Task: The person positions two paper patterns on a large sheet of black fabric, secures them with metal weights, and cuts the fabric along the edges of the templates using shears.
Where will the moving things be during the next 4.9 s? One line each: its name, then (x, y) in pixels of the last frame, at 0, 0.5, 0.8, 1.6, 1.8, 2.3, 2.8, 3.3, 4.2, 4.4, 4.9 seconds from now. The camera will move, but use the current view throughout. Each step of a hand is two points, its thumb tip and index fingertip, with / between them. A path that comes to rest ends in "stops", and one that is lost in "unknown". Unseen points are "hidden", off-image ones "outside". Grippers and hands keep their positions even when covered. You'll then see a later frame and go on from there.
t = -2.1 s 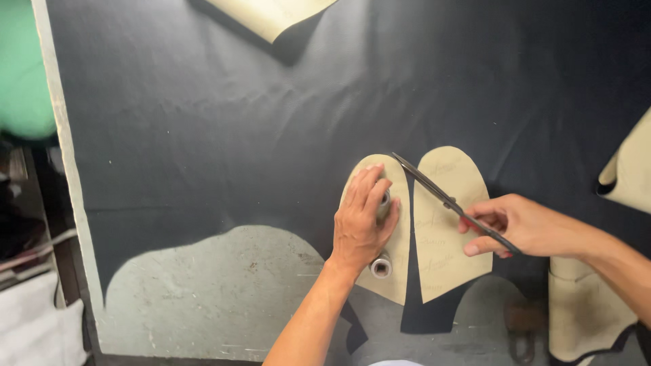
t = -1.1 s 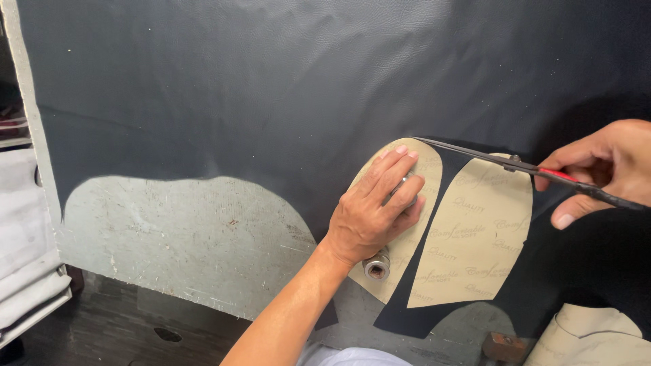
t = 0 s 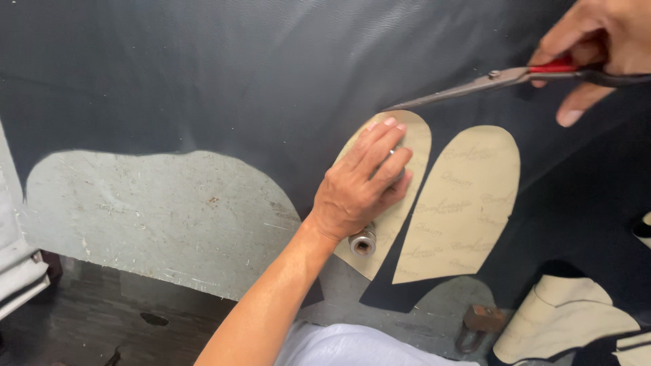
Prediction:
shears with red and black handles: (503, 77) (578, 208) (557, 316) (505, 320) (494, 304) (506, 309) (486, 248) (421, 346) (436, 311) (442, 302) (456, 289)
rusty padlock: (480, 325) (480, 325) (480, 325) (480, 325) (480, 325) (465, 295) (428, 222) stops
large steel socket: (362, 242) (362, 242) (362, 242) (362, 242) (362, 242) (362, 242) (362, 235) (463, 197) hidden hidden hidden
left hand: (407, 168)/(408, 150) (418, 171)/(418, 136) (424, 246)/(464, 206) (415, 277)/(446, 242) (403, 274)/(440, 241) (400, 270)/(436, 238) (366, 265)/(389, 236) (461, 209)/(488, 186) (465, 212)/(501, 163) stops
right hand: (568, 117)/(541, 88) (553, 269)/(564, 236) (511, 343)/(520, 322) (461, 323)/(513, 329) (455, 315)/(507, 320) (456, 308)/(492, 307) (434, 253)/(478, 248) outside/(401, 354) (403, 337)/(413, 324) (409, 329)/(420, 316) (422, 319)/(432, 306)

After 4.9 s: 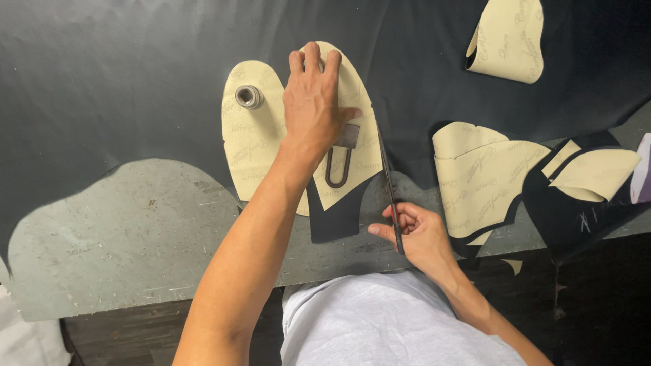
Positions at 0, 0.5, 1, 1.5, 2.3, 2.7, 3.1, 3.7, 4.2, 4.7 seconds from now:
shears with red and black handles: (391, 192) (386, 179) (388, 179) (420, 159) (366, 178) (392, 160) (395, 145) (391, 118) (386, 91) (387, 64)
left hand: (353, 116)/(338, 57) (352, 111)/(334, 56) (351, 111)/(333, 56) (350, 114)/(331, 56) (352, 115)/(331, 61) (349, 104)/(330, 59) (334, 95)/(322, 46) (334, 93)/(320, 52) (330, 87)/(318, 52) (328, 81)/(318, 40)
right hand: (373, 232)/(383, 220) (367, 220)/(378, 210) (377, 218)/(383, 209) (423, 201)/(429, 190) (358, 210)/(356, 215) (381, 199)/(390, 192) (385, 186)/(393, 178) (387, 160)/(396, 151) (388, 133)/(397, 124) (396, 104)/(406, 95)

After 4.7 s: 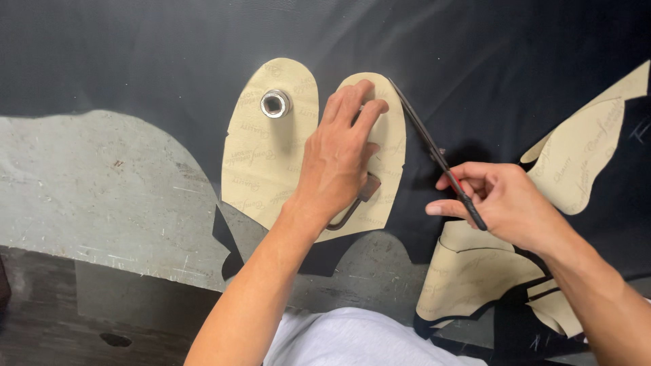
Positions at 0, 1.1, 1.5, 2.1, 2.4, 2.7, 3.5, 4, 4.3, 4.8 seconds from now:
shears with red and black handles: (438, 157) (481, 195) (457, 221) (453, 221) (453, 221) (447, 227) (421, 226) (411, 229) (395, 237) (381, 244)
left hand: (369, 148)/(383, 109) (335, 188)/(341, 156) (333, 261)/(339, 232) (331, 260)/(339, 231) (332, 259)/(339, 232) (333, 257)/(324, 234) (330, 257)/(322, 234) (331, 267)/(310, 231) (330, 268)/(308, 231) (338, 265)/(284, 233)
right hand: (427, 209)/(439, 196) (518, 248)/(494, 219) (497, 263)/(479, 234) (491, 264)/(480, 237) (488, 266)/(481, 238) (481, 271)/(472, 241) (458, 272)/(454, 242) (446, 271)/(441, 244) (426, 282)/(425, 248) (406, 295)/(404, 260)

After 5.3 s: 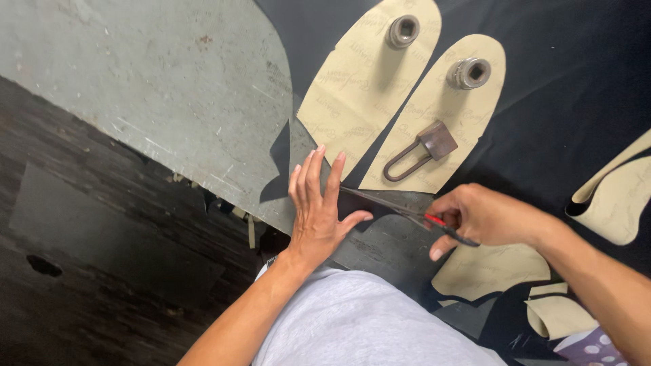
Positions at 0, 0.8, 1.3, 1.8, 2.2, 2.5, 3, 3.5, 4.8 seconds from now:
shears with red and black handles: (415, 216) (355, 249) (351, 243) (358, 228) (365, 217) (374, 200) (379, 186) (382, 160) (362, 86)
thin black and beige fabric strip: hidden (351, 215) (351, 212) (359, 199) (357, 200) (363, 187) (363, 181) (358, 162) (318, 64)
left hand: (371, 217)/(341, 156) (361, 194)/(354, 195) (365, 192)/(357, 194) (368, 194)/(359, 196) (367, 195)/(358, 198) (366, 195)/(357, 198) (361, 197)/(353, 201) (343, 189)/(334, 193) (232, 74)/(220, 68)
right hand: (427, 260)/(427, 235) (329, 286)/(334, 269) (322, 278)/(330, 266) (328, 265)/(335, 252) (334, 252)/(341, 237) (343, 239)/(349, 224) (348, 219)/(354, 206) (346, 191)/(354, 183) (315, 91)/(320, 98)

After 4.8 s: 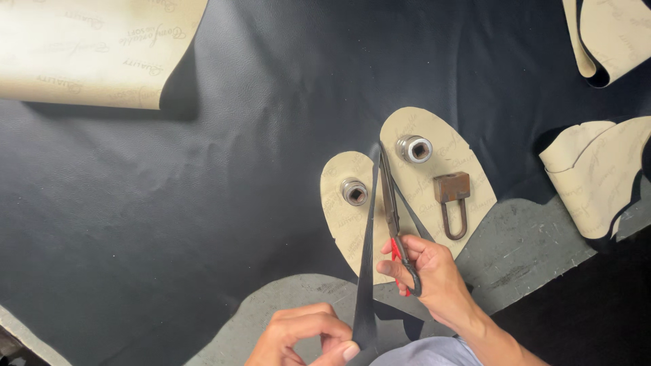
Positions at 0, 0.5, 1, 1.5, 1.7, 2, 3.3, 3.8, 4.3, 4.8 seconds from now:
shears with red and black handles: (393, 221) (376, 216) (371, 215) (352, 210) (346, 208) (342, 207) (348, 192) (470, 192) (522, 118) (498, 63)
thin black and beige fabric strip: (367, 264) (332, 253) (304, 238) (295, 234) (289, 236) (283, 235) (266, 246) (312, 175) stops
left hand: (353, 346)/(344, 347) (297, 327)/(293, 326) (264, 305)/(263, 307) (248, 302)/(249, 304) (243, 302)/(245, 302) (234, 303)/(237, 304) (218, 315)/(223, 323) (264, 273)/(235, 250) (463, 120)/(442, 80) (454, 125)/(441, 84)
right hand: (379, 266)/(382, 255) (358, 253)/(361, 252) (349, 253)/(354, 246) (334, 239)/(331, 245) (330, 236)/(325, 247) (325, 235)/(319, 245) (327, 213)/(313, 234) (464, 246)/(460, 239) (547, 167)/(548, 151) (549, 94)/(535, 75)

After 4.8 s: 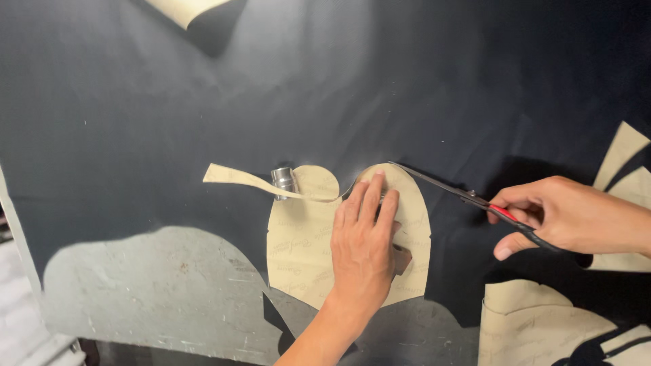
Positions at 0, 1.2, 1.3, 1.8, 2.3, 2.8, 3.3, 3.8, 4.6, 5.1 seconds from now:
shears with red and black handles: (475, 199) (503, 173) (531, 174) (539, 176) stops
rusty padlock: (401, 261) (401, 261) (401, 261) (401, 261) outside outside outside outside hidden hidden
large steel socket: (361, 215) (361, 215) (361, 215) (394, 210) (415, 322) (417, 353) (423, 363) (423, 363) hidden hidden
beige rounded pattern piece: (302, 237) (302, 237) (302, 237) (319, 241) (317, 247) (378, 331) (393, 284) (389, 292) (367, 224) (349, 247)
beige rounded pattern piece: (405, 232) (405, 232) (405, 232) (405, 232) (405, 232) hidden hidden hidden (379, 214) (364, 231)
large curled beige and black fabric piece: (188, 9) (188, 9) (188, 9) (188, 9) (188, 9) (188, 9) (188, 9) (188, 9) outside (124, 75)
left hand: (391, 230)/(393, 190) (374, 267)/(358, 237) (355, 285)/(335, 261) (349, 301)/(336, 282) (340, 302)/(333, 289) outside/(323, 337) (368, 319)/(348, 281) (324, 280)/(300, 255) outside (106, 171)/(120, 149)
right hand: (495, 255)/(501, 231) (541, 228)/(539, 188) (561, 228)/(554, 170) (366, 290)/(370, 248) outside outside outside (421, 331)/(444, 312) (374, 259)/(403, 233) (364, 257)/(393, 220)

